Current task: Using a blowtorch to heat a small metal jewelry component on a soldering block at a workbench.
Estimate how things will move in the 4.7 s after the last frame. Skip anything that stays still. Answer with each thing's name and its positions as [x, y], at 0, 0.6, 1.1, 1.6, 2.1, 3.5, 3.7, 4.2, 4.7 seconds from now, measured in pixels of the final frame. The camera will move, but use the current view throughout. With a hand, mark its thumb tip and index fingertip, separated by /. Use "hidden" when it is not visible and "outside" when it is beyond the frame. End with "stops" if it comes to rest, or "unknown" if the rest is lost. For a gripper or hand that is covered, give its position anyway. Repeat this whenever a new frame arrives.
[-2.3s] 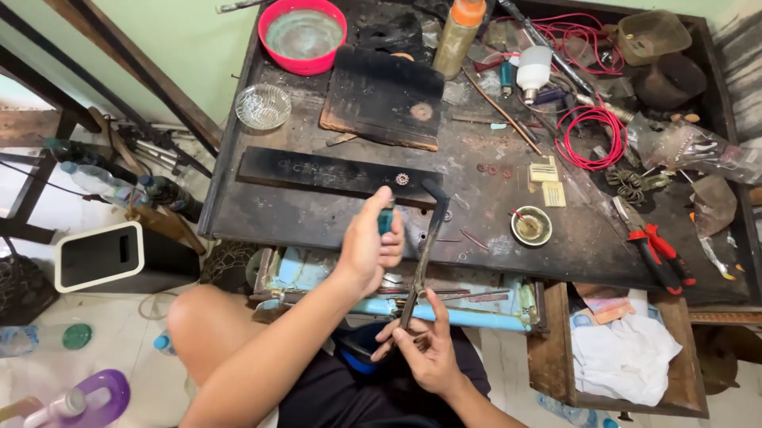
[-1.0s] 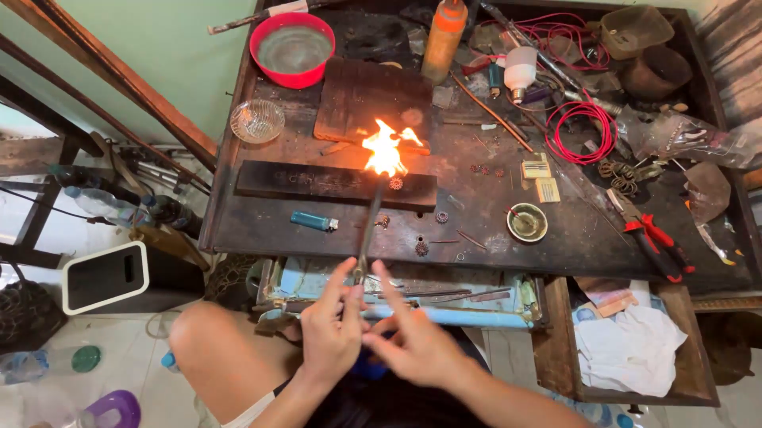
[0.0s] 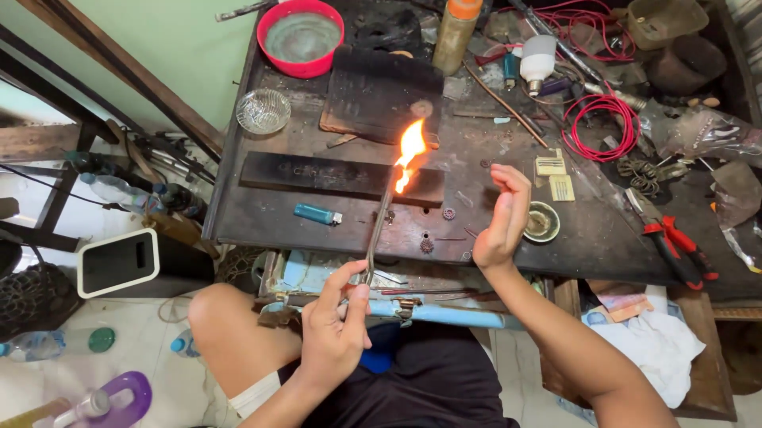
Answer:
metal blowtorch with black hose: [374, 244] [369, 240] [368, 238] [369, 242] [372, 244] [369, 245] [376, 252] [390, 255] [354, 232]
metal tweezers: [438, 292] [438, 292] [438, 292] [438, 292] [440, 256] [477, 179] [475, 182] [479, 187] [474, 193]
left hand: [360, 290]/[367, 267] [357, 287]/[360, 265] [356, 289]/[359, 266] [358, 284]/[361, 261] [360, 286]/[364, 260] [355, 296]/[358, 272] [362, 301]/[366, 278] [376, 299]/[382, 278] [347, 274]/[343, 251]
right hand: [509, 196]/[494, 175] [487, 194]/[485, 190] [370, 297]/[373, 296] [381, 296]/[385, 301] [445, 256]/[456, 228] [478, 188]/[480, 177] [478, 189]/[482, 185] [481, 196]/[486, 193] [477, 201]/[478, 197]

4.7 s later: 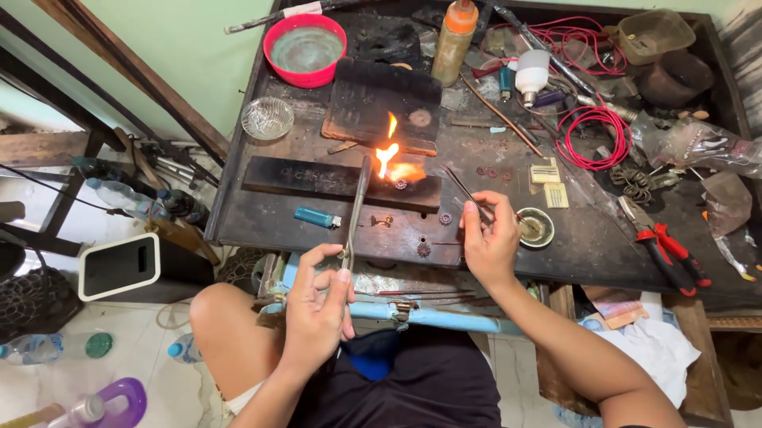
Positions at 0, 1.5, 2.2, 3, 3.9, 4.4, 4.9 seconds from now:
metal blowtorch with black hose: [352, 232] [390, 264] [402, 254] [341, 246] [386, 269] [414, 271] [368, 238]
left hand: [345, 272]/[341, 250] [377, 316]/[382, 297] [387, 298]/[394, 279] [336, 289]/[331, 268] [374, 323]/[375, 304] [394, 320]/[404, 299] [359, 271]/[359, 249]
right hand: [472, 205]/[474, 201] [480, 203]/[482, 198] [489, 204]/[491, 197] [485, 206]/[485, 199] [487, 205]/[487, 198] stops

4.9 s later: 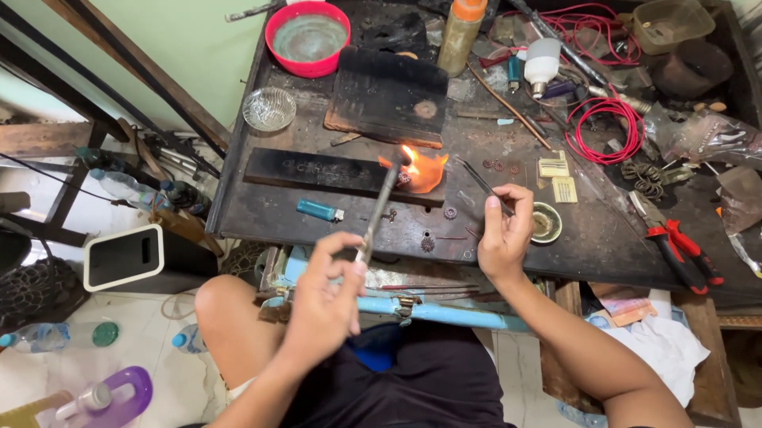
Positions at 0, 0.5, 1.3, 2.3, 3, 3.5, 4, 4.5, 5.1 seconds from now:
metal blowtorch with black hose: [370, 232] [325, 224] [355, 261] [403, 253] [331, 244] [362, 270] [415, 272] [425, 270] [389, 264]
left hand: [361, 265]/[361, 243] [318, 262]/[312, 241] [352, 309]/[346, 287] [393, 301]/[397, 282] [328, 283]/[319, 262] [359, 319]/[354, 299] [398, 322]/[406, 306] [406, 314]/[418, 296] [381, 314]/[377, 296]

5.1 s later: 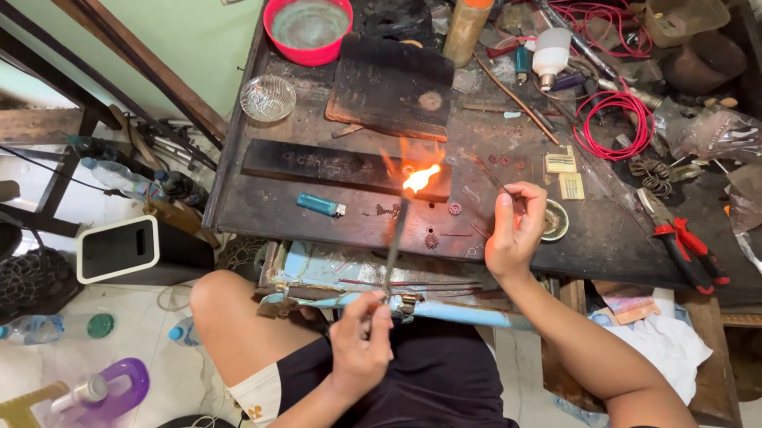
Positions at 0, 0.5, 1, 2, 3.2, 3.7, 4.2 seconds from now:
metal blowtorch with black hose: [392, 262] [322, 242] [302, 221] [427, 259] [335, 248] [320, 233] [368, 233]
left hand: [383, 312]/[380, 294] [319, 286]/[310, 266] [295, 255]/[287, 236] [399, 310]/[417, 289] [332, 289]/[323, 271] [313, 268]/[307, 250] [355, 276]/[355, 254]

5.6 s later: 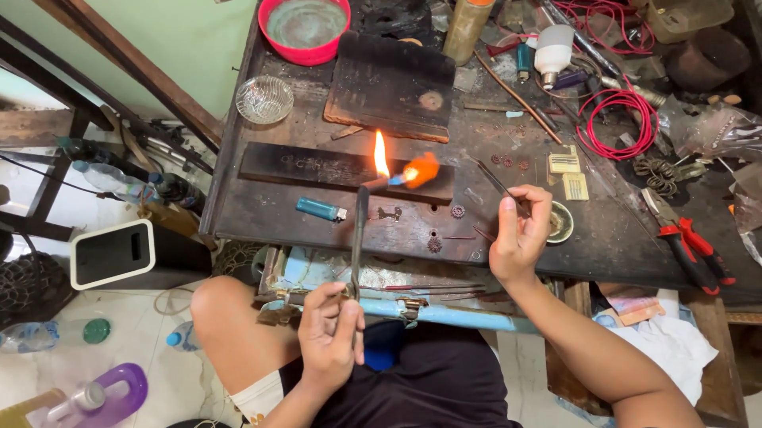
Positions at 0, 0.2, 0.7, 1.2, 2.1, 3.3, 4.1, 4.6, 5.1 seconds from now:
metal blowtorch with black hose: [356, 259] [351, 256] [331, 238] [324, 219] [420, 262] [338, 240] [334, 224] [347, 237] [378, 240]
left hand: [351, 308]/[345, 287] [346, 303]/[340, 282] [325, 276]/[317, 259] [312, 251]/[305, 225] [387, 316]/[414, 288] [332, 274]/[326, 255] [323, 259]/[316, 232] [337, 276]/[333, 258] [363, 283]/[364, 263]

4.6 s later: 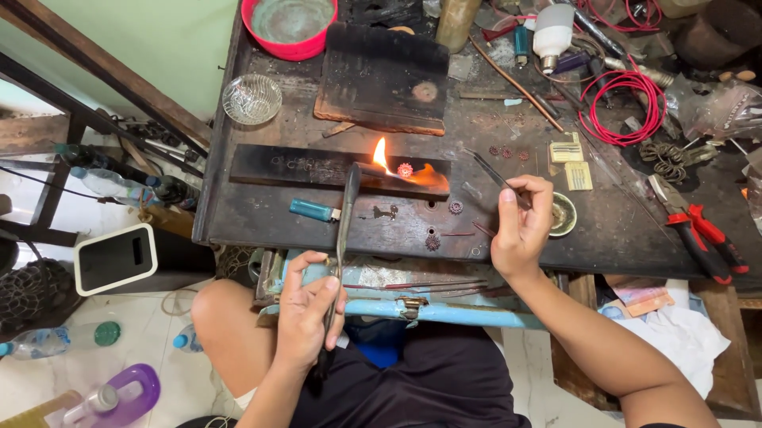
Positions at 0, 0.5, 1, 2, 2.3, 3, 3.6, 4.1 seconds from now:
metal blowtorch with black hose: [342, 240] [373, 243] [347, 238] hidden hidden [207, 89] hidden hidden
metal tweezers: [495, 178] [494, 178] [493, 177] [505, 172] [502, 170] [505, 167] [456, 200] [379, 188]
left hand: [332, 281]/[327, 262] [359, 287]/[359, 267] [338, 278]/[332, 260] [11, 264]/[5, 216] unknown
right hand: [511, 192]/[510, 186] [510, 192]/[510, 186] [508, 192]/[508, 186] [519, 185]/[519, 178] [516, 183]/[517, 174] [522, 177]/[523, 169] [456, 215]/[461, 230] [394, 302]/[397, 280]

